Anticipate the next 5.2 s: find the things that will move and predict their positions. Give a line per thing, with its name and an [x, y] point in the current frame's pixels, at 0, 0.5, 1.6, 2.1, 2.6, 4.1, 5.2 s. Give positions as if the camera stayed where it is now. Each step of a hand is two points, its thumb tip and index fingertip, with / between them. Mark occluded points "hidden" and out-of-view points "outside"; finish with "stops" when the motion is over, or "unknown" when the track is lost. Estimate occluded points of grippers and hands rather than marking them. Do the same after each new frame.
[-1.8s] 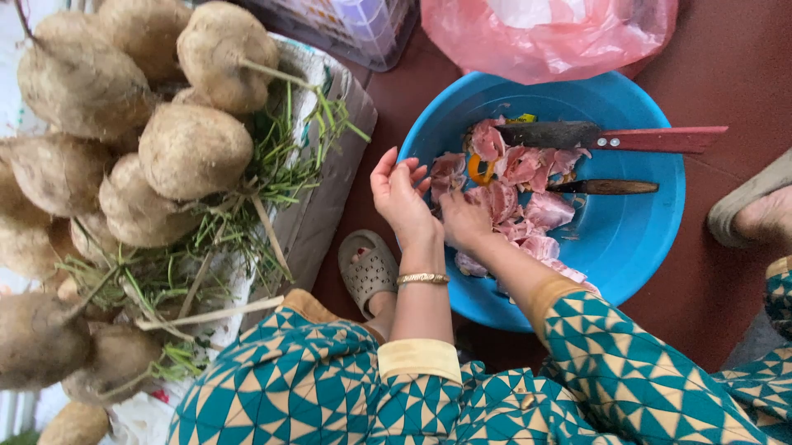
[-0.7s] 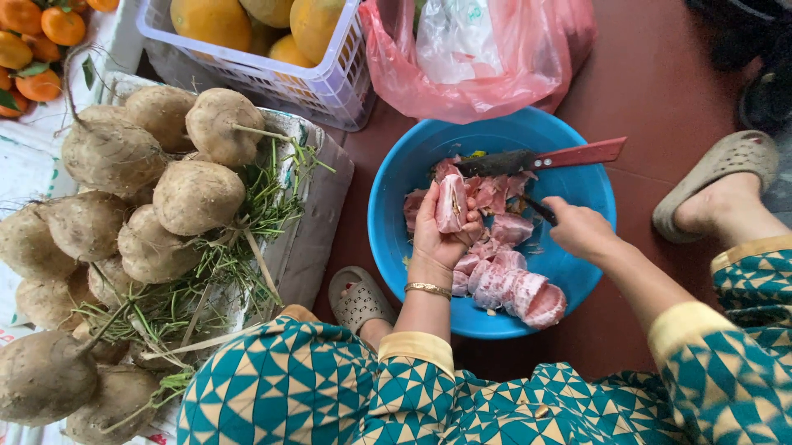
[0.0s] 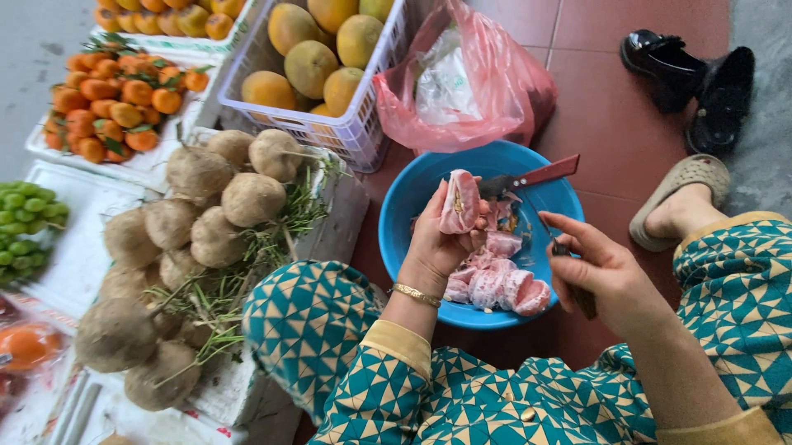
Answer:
pink pomelo segment: [460, 203] [471, 208] [473, 209] [471, 210] [494, 215] [485, 221] [486, 230]
small knife with dark handle: [563, 257] [508, 273] [467, 234] [486, 240] [494, 231] [516, 230] [546, 247]
left hand: [438, 180]/[474, 180] [446, 180]/[483, 181] [449, 192]/[475, 182] [452, 189]/[474, 181] [479, 198]/[500, 188] [469, 198]/[490, 189] [471, 200]/[494, 200]
right hand: [561, 262]/[549, 216] [517, 294]/[511, 244] [483, 265]/[491, 211] [507, 275]/[513, 213] [514, 263]/[524, 202] [537, 269]/[549, 200] [558, 235]/[547, 210]

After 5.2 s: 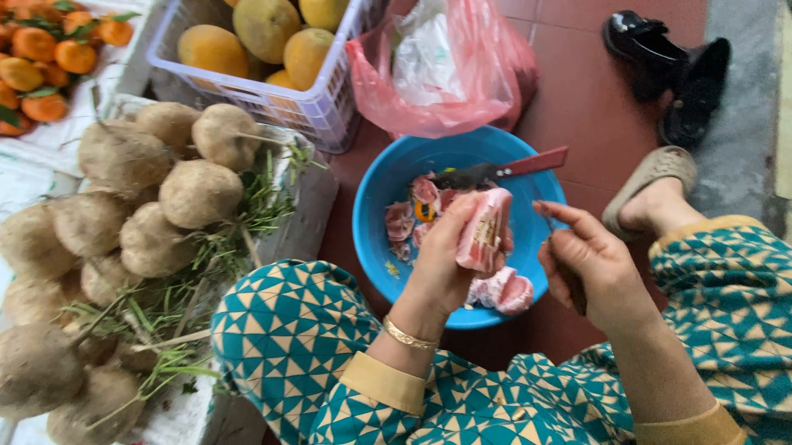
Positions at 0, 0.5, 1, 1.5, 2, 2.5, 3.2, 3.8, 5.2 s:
pink pomelo segment: [484, 230] [494, 239] [488, 237] [498, 247] [492, 243] [493, 247] [457, 227] [463, 220] [477, 226]
small knife with dark handle: [559, 253] [518, 226] [573, 258] [518, 231] [528, 243] [512, 221] hidden hidden hidden
left hand: [469, 196]/[492, 196] [478, 209]/[511, 197] [471, 205]/[500, 202] [482, 214]/[508, 206] [474, 211]/[503, 205] [479, 212]/[504, 205] [435, 199]/[464, 199] [443, 196]/[453, 189] [447, 203]/[463, 191]
right hand: [562, 236]/[547, 207] [524, 258]/[532, 200] [565, 231]/[547, 181] [523, 266]/[523, 208] [537, 264]/[529, 200] [527, 259]/[521, 212] [499, 233]/[493, 219] [475, 208]/[474, 201] [496, 218]/[497, 214]

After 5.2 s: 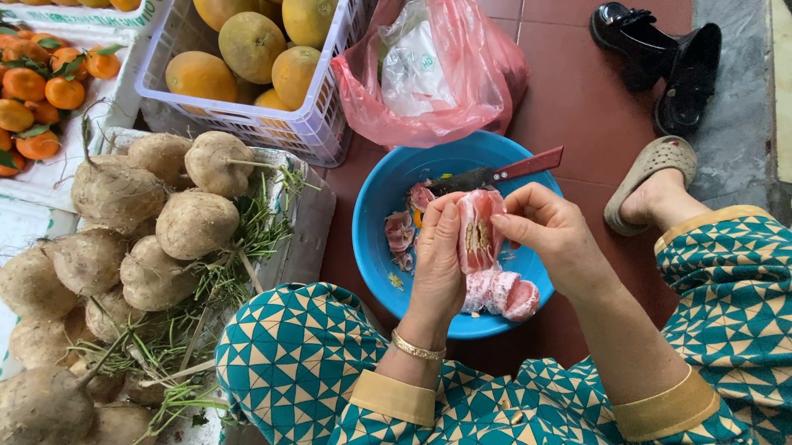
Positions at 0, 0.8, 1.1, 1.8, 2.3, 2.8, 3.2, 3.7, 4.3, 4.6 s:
pink pomelo segment: [479, 230] [455, 211] [456, 209] [464, 212] [476, 224] [481, 232] [444, 219] [459, 221] [456, 211] [463, 203]
left hand: [446, 210]/[463, 196] [457, 205]/[438, 192] [453, 207]/[435, 192] [481, 217]/[446, 198] [460, 206]/[462, 193] [489, 225]/[467, 197] [442, 204]/[420, 184] [467, 206]/[450, 181] [424, 201]/[431, 181] [466, 215]/[441, 179]
right hand: [497, 221]/[499, 216] [490, 245]/[489, 245] [485, 242]/[484, 241] [489, 227]/[493, 233] [507, 217]/[508, 219] [510, 202]/[511, 203] [542, 207]/[529, 177] [512, 228]/[511, 219] [498, 217]/[503, 171] [477, 235]/[482, 187]

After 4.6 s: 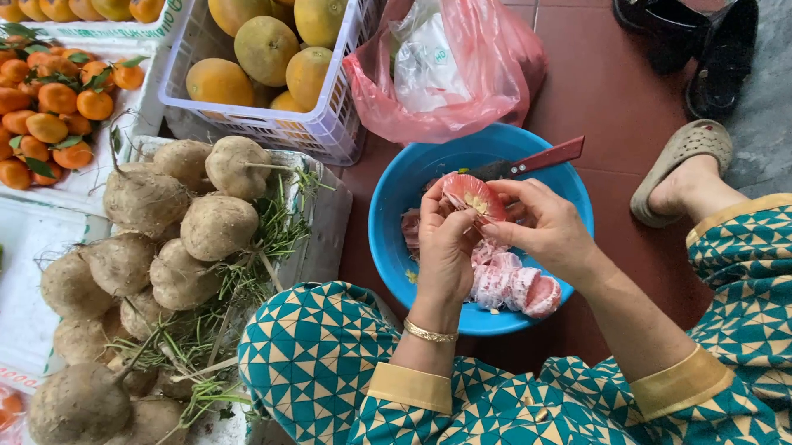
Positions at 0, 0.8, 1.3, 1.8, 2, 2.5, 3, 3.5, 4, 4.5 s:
left hand: [475, 212]/[449, 175] [493, 222]/[459, 171] [486, 218]/[449, 171] [489, 215]/[445, 173] [490, 218]/[447, 175] [488, 215]/[440, 178] [497, 220]/[451, 181] [484, 216]/[433, 183] [472, 220]/[426, 187] [464, 223]/[445, 188]
right hand: [486, 232]/[491, 183] [504, 222]/[502, 224] [514, 227]/[513, 222] [512, 222]/[510, 224] [505, 222]/[504, 218] [517, 218]/[512, 219] [512, 214]/[505, 223] [519, 222]/[519, 217] [511, 224]/[511, 225] [544, 191]/[544, 196]

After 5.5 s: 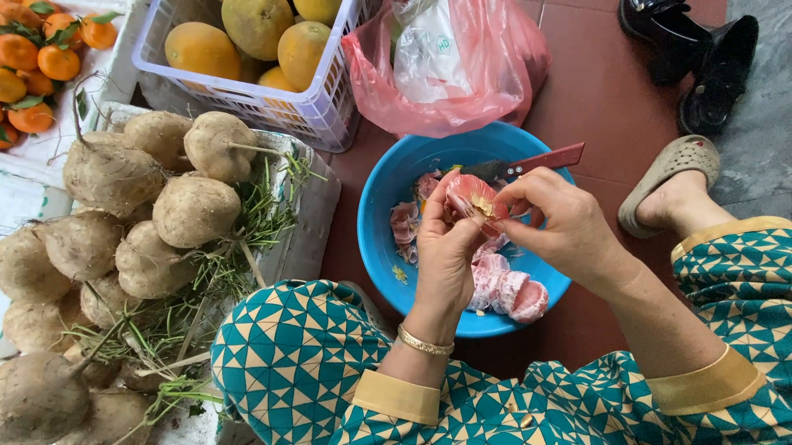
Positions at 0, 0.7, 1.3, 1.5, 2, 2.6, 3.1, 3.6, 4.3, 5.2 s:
pink pomelo segment: [476, 203] [482, 206] [493, 209] [495, 206] [494, 209] [508, 229] [510, 236] [517, 234] [516, 243] [496, 208]
left hand: [486, 220]/[455, 170] [491, 226]/[464, 174] [495, 234]/[474, 183] [498, 229]/[483, 190] [497, 220]/[493, 199] [504, 236]/[504, 205] [510, 238]/[512, 207] [516, 228]/[512, 213] [493, 229]/[503, 216] [496, 229]/[477, 194]
right hand: [500, 224]/[498, 201] [502, 218]/[498, 193] [500, 214]/[502, 183] [498, 207]/[501, 181] [512, 208]/[489, 172] [522, 216]/[493, 192] [518, 220]/[499, 186] [520, 218]/[510, 184] [517, 223]/[501, 195] [511, 233]/[510, 188]

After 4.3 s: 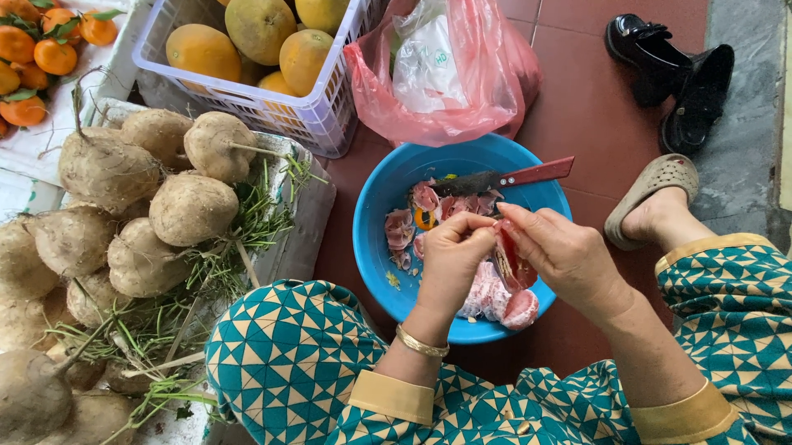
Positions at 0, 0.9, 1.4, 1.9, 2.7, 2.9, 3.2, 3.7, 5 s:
pink pomelo segment: [511, 252] [492, 218] [492, 219] [497, 220] [497, 225] [503, 221] [504, 234] [509, 237] [517, 238]
left hand: [489, 238]/[499, 226] [491, 238]/[474, 204] [491, 239]/[475, 204] [495, 245]/[482, 206] [492, 241]/[476, 210] [496, 241]/[485, 212] [503, 251]/[493, 218] [497, 241]/[501, 226] [504, 239]/[502, 219]
right hand: [513, 232]/[497, 205] [505, 243]/[505, 199] [510, 234]/[503, 199] [511, 239]/[504, 190] [509, 226]/[501, 199] [499, 236]/[502, 185] [504, 220]/[489, 198] [506, 225]/[491, 206] [514, 221]/[505, 195]

